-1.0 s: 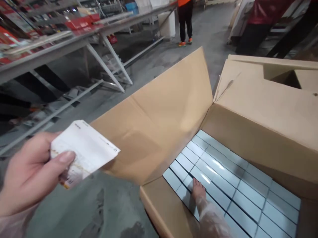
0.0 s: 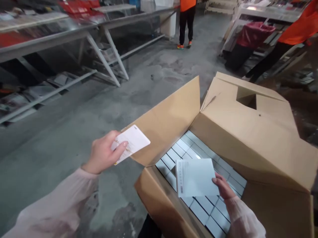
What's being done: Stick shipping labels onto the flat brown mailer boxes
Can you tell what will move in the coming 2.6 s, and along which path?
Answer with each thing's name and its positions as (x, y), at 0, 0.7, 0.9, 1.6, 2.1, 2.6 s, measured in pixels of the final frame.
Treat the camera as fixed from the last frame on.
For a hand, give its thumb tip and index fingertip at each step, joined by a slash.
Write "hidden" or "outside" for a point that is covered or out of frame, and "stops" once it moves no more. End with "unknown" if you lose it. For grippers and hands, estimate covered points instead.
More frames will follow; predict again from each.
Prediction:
stack of white shipping labels: (130, 143) (129, 142) (128, 142) outside hidden hidden
pale blue product box: (196, 177) (180, 175) (176, 172) hidden hidden hidden
large open cardboard carton: (206, 172) (199, 169) (199, 167) (218, 193) (205, 206) (205, 206)
left hand: (125, 141)/(121, 140) (122, 141)/(120, 137) (123, 141)/(121, 138) outside unknown
right hand: (212, 179)/(205, 173) (187, 186)/(187, 175) (183, 182)/(182, 171) unknown

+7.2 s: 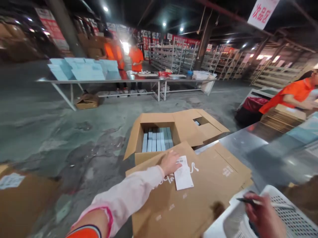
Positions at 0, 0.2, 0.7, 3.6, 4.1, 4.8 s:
pen with black ends: (261, 203) (214, 177) (198, 166) (197, 167) (197, 167) (199, 167)
left hand: (181, 164)/(182, 159) (182, 171)/(183, 169) (181, 174)/(183, 173) stops
right hand: (255, 187)/(238, 190) (198, 167)/(201, 176) (185, 158)/(190, 169) (187, 160)/(189, 170) stops

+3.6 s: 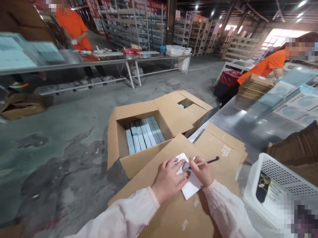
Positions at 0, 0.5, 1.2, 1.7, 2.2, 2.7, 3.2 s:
stack of white shipping labels: (187, 177) (188, 177) (188, 177) (188, 176) (189, 177) (188, 181) (180, 192)
pen with black ends: (203, 163) (203, 162) (206, 162) (205, 162) (206, 162) (210, 176) (181, 203)
left hand: (187, 178)/(188, 175) (187, 178)/(189, 175) (187, 179)/(189, 174) (187, 178)/(189, 174) (187, 179)/(189, 174) (184, 179)/(190, 178) (182, 186)/(180, 180)
right hand: (190, 158)/(195, 169) (191, 157)/(196, 168) (192, 156)/(197, 168) (192, 157)/(198, 168) (193, 158)/(198, 168) (208, 162)/(203, 155) (179, 202)/(190, 186)

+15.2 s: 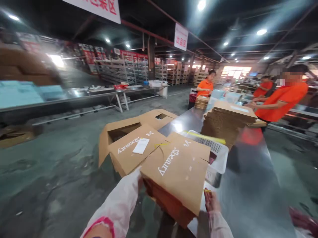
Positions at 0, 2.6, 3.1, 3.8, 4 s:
stack of white shipping labels: (141, 145) (133, 187) outside outside outside

